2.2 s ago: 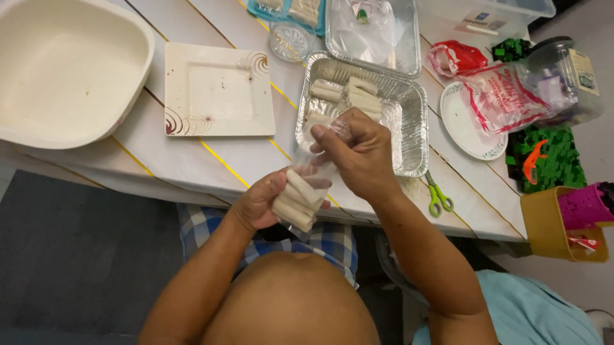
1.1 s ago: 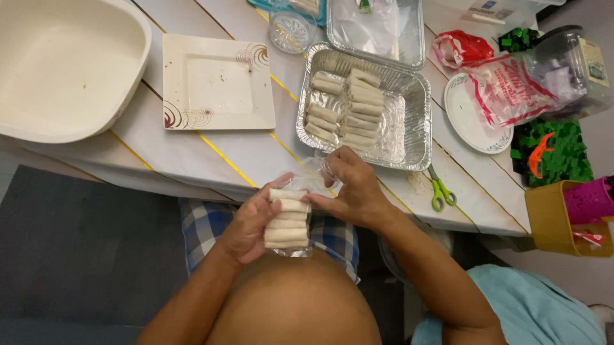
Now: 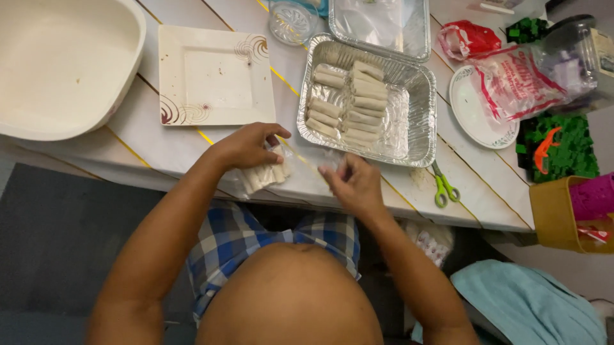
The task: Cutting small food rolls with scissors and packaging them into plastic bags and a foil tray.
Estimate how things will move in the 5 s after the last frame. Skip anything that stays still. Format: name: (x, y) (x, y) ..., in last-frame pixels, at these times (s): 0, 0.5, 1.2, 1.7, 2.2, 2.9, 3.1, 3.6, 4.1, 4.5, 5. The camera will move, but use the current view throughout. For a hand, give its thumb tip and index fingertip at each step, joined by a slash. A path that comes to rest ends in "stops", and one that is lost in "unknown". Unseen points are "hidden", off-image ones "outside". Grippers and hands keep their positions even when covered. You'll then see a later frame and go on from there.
clear plastic bag of food rolls: (272, 170) (277, 171) (267, 172) (269, 173) (272, 175) (285, 175) (283, 175) stops
left hand: (279, 160)/(288, 138) (261, 195)/(268, 148) (263, 197)/(264, 152) (261, 191)/(263, 146) (269, 195)/(270, 156) (281, 179)/(282, 169) (286, 195)/(286, 162) (269, 193)/(275, 158) (269, 191)/(274, 161) (269, 187)/(277, 168) (270, 190)/(269, 153)
right hand: (322, 169)/(341, 181) (342, 189)/(359, 197) (278, 195)/(278, 163) (274, 195)/(277, 157) (273, 192)/(277, 159) (310, 189)/(314, 170) (318, 193)/(325, 169) (342, 179)/(343, 170) (336, 183)/(335, 178) (335, 189)/(342, 183) (334, 173)/(336, 169)

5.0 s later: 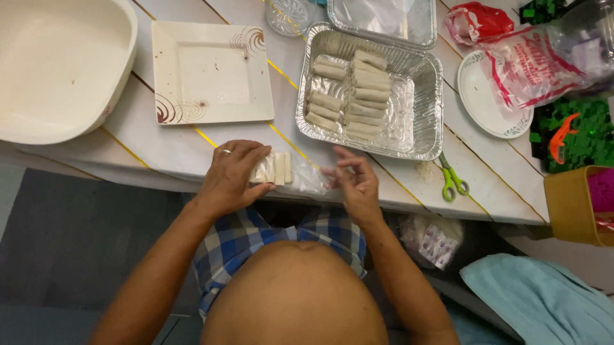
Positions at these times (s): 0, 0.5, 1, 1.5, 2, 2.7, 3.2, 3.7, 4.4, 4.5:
clear plastic bag of food rolls: (279, 170) (278, 172) (269, 173) (270, 177) (268, 184) (261, 188) (268, 194) (267, 202) (267, 214) (268, 214)
left hand: (271, 188)/(270, 150) (279, 192)/(275, 156) (235, 181)/(228, 185) (250, 186)/(245, 187) (265, 196)/(257, 185) (261, 196)/(258, 180) (260, 195)/(261, 184) (260, 206)/(261, 185) (249, 208)/(269, 178) (246, 205)/(268, 177)
right hand: (336, 169)/(339, 165) (293, 195)/(302, 163) (312, 174)/(310, 155) (336, 179)/(342, 159) (312, 180)/(320, 160) (288, 190)/(287, 181) (286, 190)/(288, 182) (280, 196)/(279, 185) (279, 204)/(273, 201) (287, 205)/(278, 197)

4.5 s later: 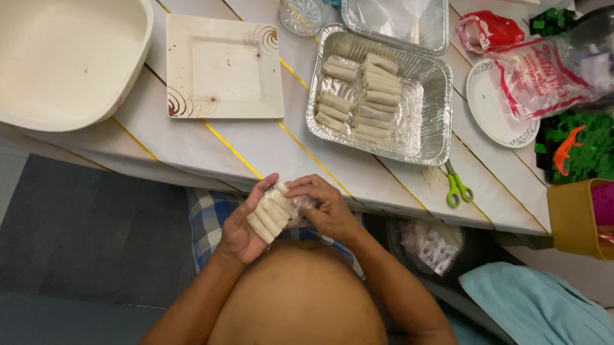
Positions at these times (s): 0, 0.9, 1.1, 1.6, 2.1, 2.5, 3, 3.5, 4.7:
clear plastic bag of food rolls: (274, 212) (289, 218) (291, 219) (289, 223) (289, 224) (291, 216) (281, 204) (270, 184) (276, 164)
left hand: (254, 202)/(276, 174) (286, 228)/(287, 184) (287, 232)/(288, 187) (274, 223)/(290, 184) (264, 206)/(291, 189) (248, 195)/(292, 186) (241, 183)/(278, 175) (238, 149)/(270, 153) (269, 164)/(256, 139)
right hand: (294, 204)/(286, 195) (296, 214)/(299, 185) (299, 215)/(301, 192) (310, 209)/(314, 199) (304, 208)/(314, 200) (328, 189)/(335, 189) (337, 178)/(355, 171) (320, 186)/(315, 176) (302, 182)/(308, 177)

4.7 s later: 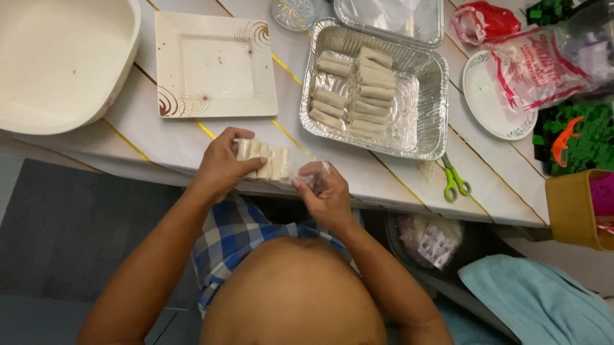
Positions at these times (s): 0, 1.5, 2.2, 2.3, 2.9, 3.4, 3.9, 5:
clear plastic bag of food rolls: (270, 162) (300, 168) (303, 168) stops
left hand: (262, 162)/(249, 137) (291, 172)/(300, 155) (301, 173)/(305, 157) (302, 172)/(305, 156) (300, 173)/(307, 157) (299, 171)/(304, 157) (299, 172)/(307, 157) (298, 179)/(303, 164)
right hand: (296, 180)/(302, 174) (314, 187)/(321, 176) (309, 180)/(326, 160) (309, 181)/(324, 162) (304, 176)/(318, 164) (337, 186)/(334, 169) (353, 189)/(366, 174) (318, 173)/(313, 151)

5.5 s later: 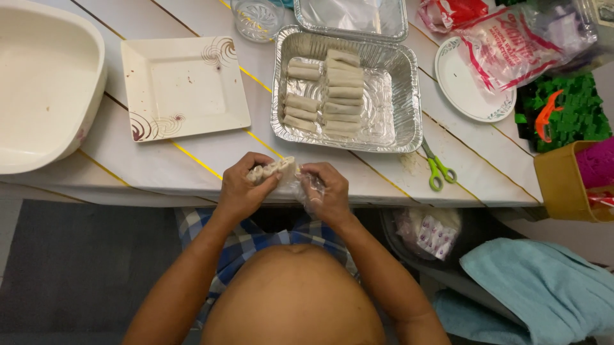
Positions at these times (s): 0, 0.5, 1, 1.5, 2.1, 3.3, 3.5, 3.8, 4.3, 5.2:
clear plastic bag of food rolls: (278, 174) (283, 199) (273, 219) (276, 233) (280, 236) (294, 242) (292, 244) stops
left hand: (279, 177)/(272, 166) (277, 185)/(270, 178) (248, 209)/(262, 199) (254, 235)/(274, 204) (269, 208)/(284, 212) (294, 226)/(304, 224) (292, 226)/(302, 225) (289, 224)/(301, 224) (294, 226)/(303, 226) (287, 226)/(299, 220)
right hand: (300, 176)/(301, 167) (311, 166)/(308, 165) (300, 173)/(295, 173) (301, 170)/(294, 172) (336, 145)/(331, 121) (304, 170)/(301, 150) (319, 164)/(319, 160) (327, 199)/(325, 170) (354, 184)/(343, 162) (344, 161)/(344, 165)

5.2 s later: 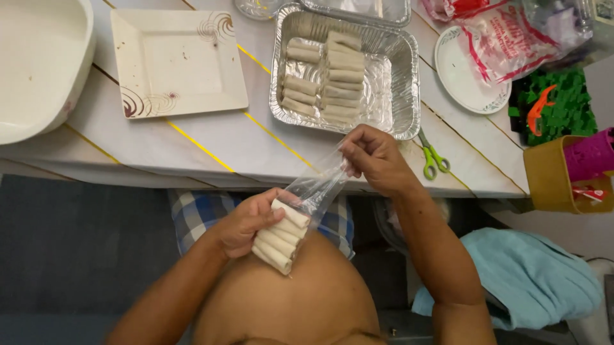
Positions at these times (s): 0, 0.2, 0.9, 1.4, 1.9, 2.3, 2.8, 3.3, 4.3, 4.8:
clear plastic bag of food rolls: (287, 228) (286, 228) (302, 223) (293, 227) (293, 220) (296, 231) (295, 231) (297, 208) (310, 219) (305, 226)
left hand: (286, 208)/(298, 203) (285, 208)/(296, 207) (270, 182)/(313, 192) (272, 184)/(322, 194) (281, 198)/(305, 193) (290, 199)/(312, 208) (295, 206)/(304, 200) (288, 177)/(284, 179) (300, 210)/(296, 199) (298, 238)/(299, 209)
right hand: (346, 145)/(345, 148) (342, 144)/(343, 144) (359, 122)/(355, 118) (335, 119)/(331, 116) (348, 125)/(347, 121) (330, 221)/(315, 189) (306, 215)/(294, 204) (318, 219)/(297, 195) (318, 232)/(306, 202) (310, 251)/(308, 202)

